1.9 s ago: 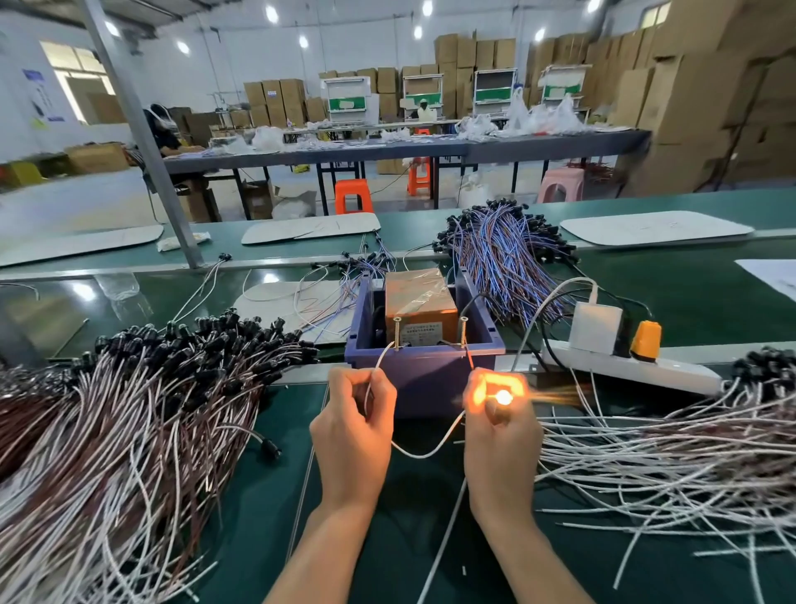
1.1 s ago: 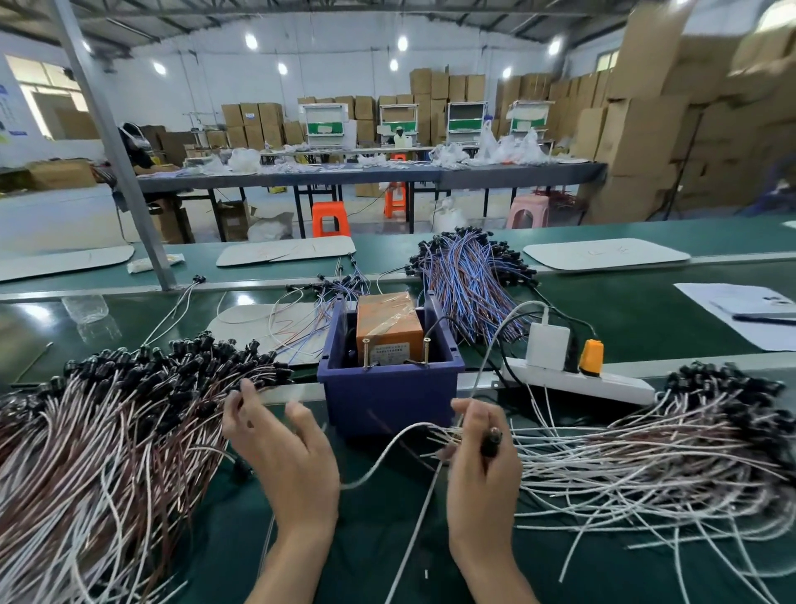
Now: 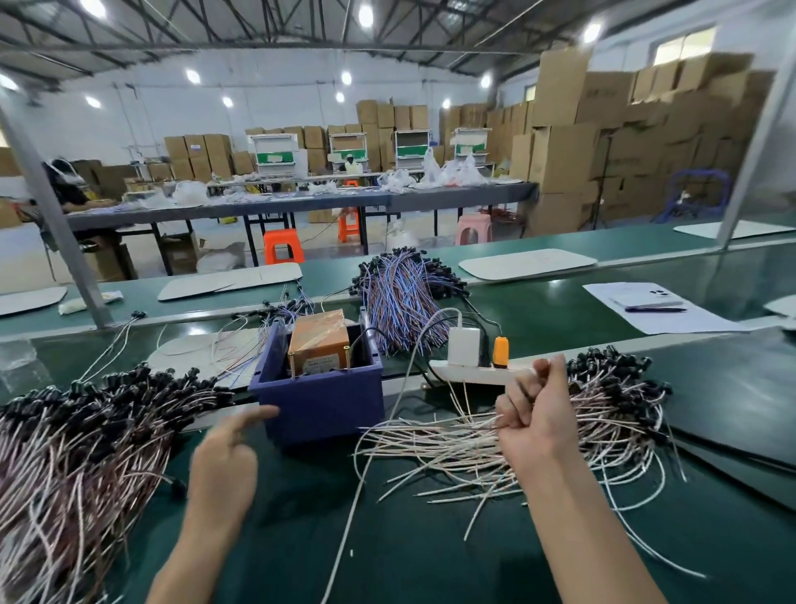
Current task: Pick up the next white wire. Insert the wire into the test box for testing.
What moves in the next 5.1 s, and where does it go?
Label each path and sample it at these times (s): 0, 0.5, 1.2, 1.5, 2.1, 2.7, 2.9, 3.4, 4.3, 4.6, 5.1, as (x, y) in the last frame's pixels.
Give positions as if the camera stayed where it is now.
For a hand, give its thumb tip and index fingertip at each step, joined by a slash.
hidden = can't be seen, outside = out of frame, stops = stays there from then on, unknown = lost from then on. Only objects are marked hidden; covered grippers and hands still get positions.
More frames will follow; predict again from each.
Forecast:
white and brown wire with black lamp socket: (435, 427) (525, 405) hidden hidden hidden hidden hidden hidden hidden hidden hidden
white and brown wire with black lamp socket: hidden hidden hidden hidden hidden hidden hidden (147, 468) (274, 472) (303, 444) (289, 438)
left hand: (237, 456)/(278, 410) (513, 413)/(519, 416) (534, 384)/(523, 396) (500, 397)/(493, 383) (193, 452)/(191, 438) (168, 440)/(156, 425) (162, 445)/(166, 431) (208, 445)/(219, 429) (319, 452)/(330, 420) (292, 440)/(306, 422) (290, 442)/(286, 429)
right hand: (560, 353)/(538, 368) (595, 315)/(586, 342) (647, 325)/(698, 329) (552, 356)/(572, 322) (319, 453)/(303, 432) (331, 449)/(322, 427) (330, 451)/(322, 430) (318, 441)/(312, 423) (389, 393)/(355, 396) (382, 396)/(357, 393) (302, 455)/(285, 453)

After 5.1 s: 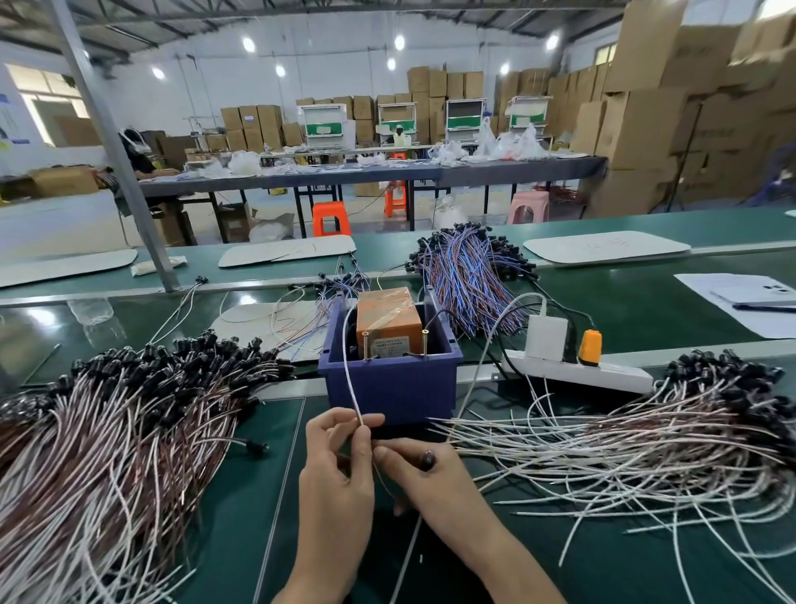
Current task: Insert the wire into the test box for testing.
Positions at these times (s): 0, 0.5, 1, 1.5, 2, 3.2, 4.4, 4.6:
white and brown wire with black lamp socket: (363, 427) (341, 433) (348, 457) (363, 463) (379, 456) (376, 461) (396, 447) (338, 449)
left hand: (364, 431)/(364, 419) (290, 409)/(287, 390) (281, 404)/(297, 413) (309, 409)/(312, 446) (323, 411)/(332, 437) (326, 412)/(345, 429) (392, 451)/(392, 401) (429, 476)/(438, 440)
right hand: (376, 446)/(358, 442) (385, 449)/(376, 449) (396, 440)/(392, 446) (412, 424)/(408, 439) (438, 406)/(434, 424) (434, 400)/(426, 408) (445, 403)/(413, 409) (455, 410)/(420, 404)

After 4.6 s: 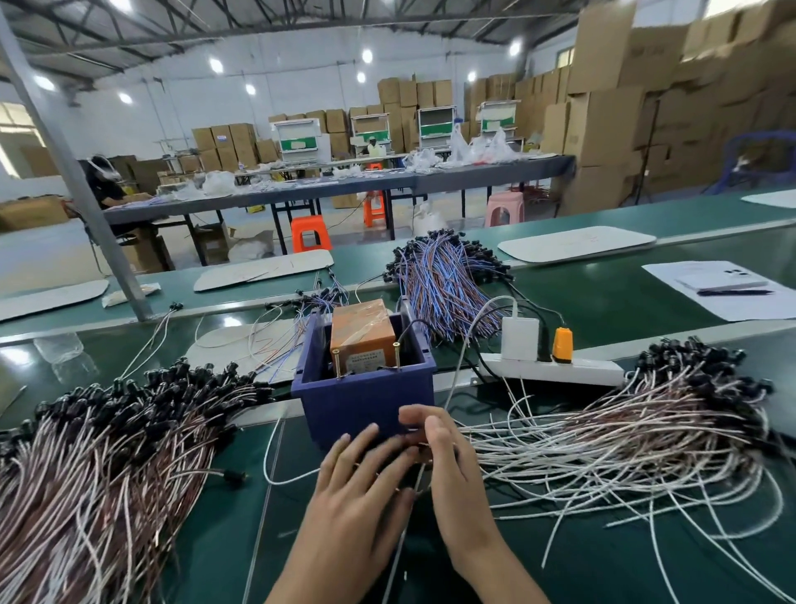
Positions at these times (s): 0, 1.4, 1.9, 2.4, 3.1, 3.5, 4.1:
white and brown wire with black lamp socket: hidden hidden hidden hidden (324, 516) (320, 543) (337, 469)
left hand: (408, 490)/(416, 452) (402, 401)/(423, 405) (250, 468)/(246, 458) (232, 478)/(215, 485) (427, 511)/(443, 465) (435, 514)/(456, 510) (397, 474)/(415, 456)
right hand: (429, 421)/(394, 418) (487, 409)/(507, 360) (404, 457)/(386, 430) (409, 456)/(389, 444) (469, 402)/(416, 399) (444, 417)/(416, 405) (455, 409)/(428, 396)

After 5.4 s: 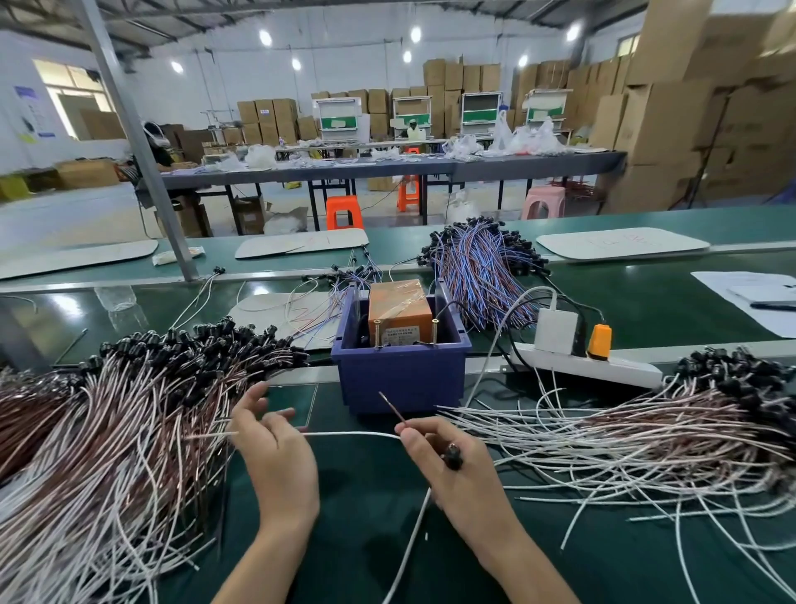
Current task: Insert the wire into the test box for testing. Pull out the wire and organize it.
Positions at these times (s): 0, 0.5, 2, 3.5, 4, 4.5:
white and brown wire with black lamp socket: (348, 433) (387, 444) (397, 417) (393, 416) (411, 422) (384, 425)
left hand: (267, 417)/(273, 383) (347, 414)/(326, 358) (364, 372)/(362, 369) (339, 366)/(339, 360) (370, 397)/(346, 344) (461, 464)/(481, 417)
right hand: (407, 430)/(395, 431) (436, 414)/(417, 419) (450, 373)/(442, 367) (458, 378)/(448, 371) (457, 400)/(444, 396) (467, 415)/(456, 409)

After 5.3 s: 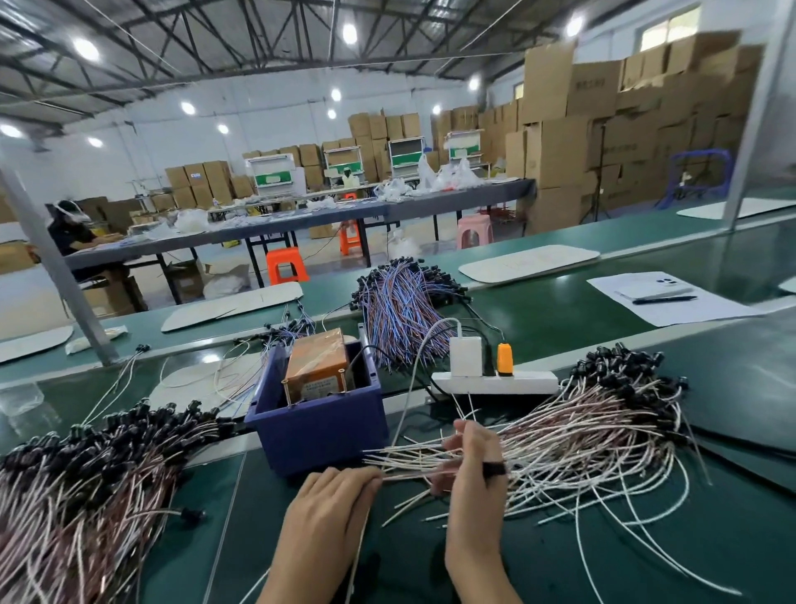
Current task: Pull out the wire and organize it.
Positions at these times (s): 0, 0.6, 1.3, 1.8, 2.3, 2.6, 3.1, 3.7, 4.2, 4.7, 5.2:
white and brown wire with black lamp socket: hidden hidden hidden hidden hidden (201, 507) (269, 484) (291, 475) (317, 524) (299, 489) (279, 495)
left hand: (377, 481)/(380, 477) (529, 362)/(507, 339) (232, 504)/(244, 481) (206, 508)/(199, 489) (212, 499)/(201, 464) (295, 495)/(308, 446) (331, 502)/(346, 457) (280, 480)/(291, 457) (291, 480)/(303, 457) (288, 474)/(284, 443) (240, 482)/(229, 462)
right hand: (467, 424)/(449, 427) (495, 438)/(499, 414) (330, 514)/(315, 509) (331, 505)/(312, 501) (339, 493)/(318, 487) (333, 473)/(325, 443) (354, 446)/(338, 437) (425, 417)/(408, 424) (353, 466)/(335, 453) (314, 501)/(298, 508) (322, 490)/(307, 504)

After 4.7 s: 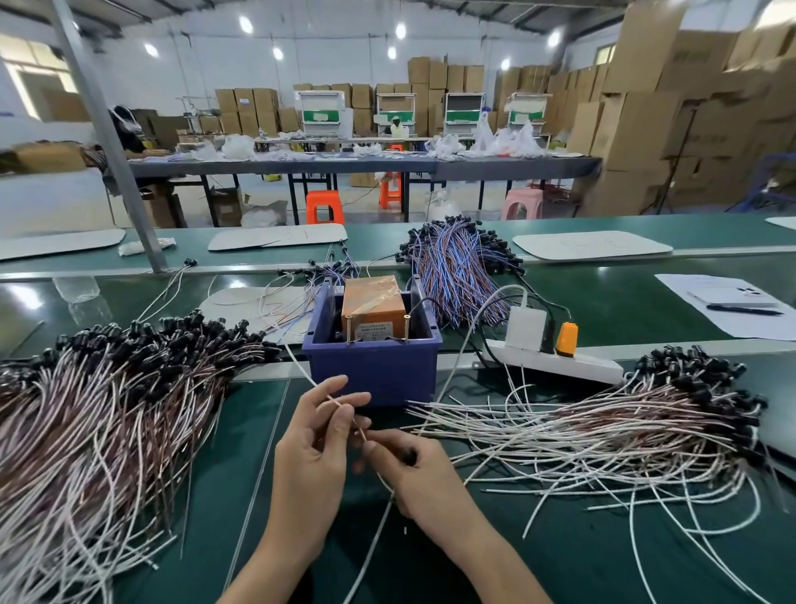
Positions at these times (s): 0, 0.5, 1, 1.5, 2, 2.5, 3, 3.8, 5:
white and brown wire with black lamp socket: (354, 425) (328, 426) (340, 443) (339, 433) (338, 442) (338, 442) (337, 444) (338, 446) (353, 438)
left hand: (345, 408)/(347, 378) (290, 406)/(279, 386) (280, 398)/(297, 413) (267, 384)/(286, 405) (272, 384)/(288, 402) (273, 384)/(286, 404) (275, 384)/(287, 405) (275, 387)/(288, 407) (304, 383)/(313, 406)
right hand: (365, 440)/(349, 443) (374, 431)/(357, 441) (403, 413)/(384, 416) (415, 403)/(398, 401) (408, 405)/(390, 406) (407, 406)/(389, 407) (406, 406)/(388, 408) (407, 407)/(389, 408) (445, 393)/(425, 388)

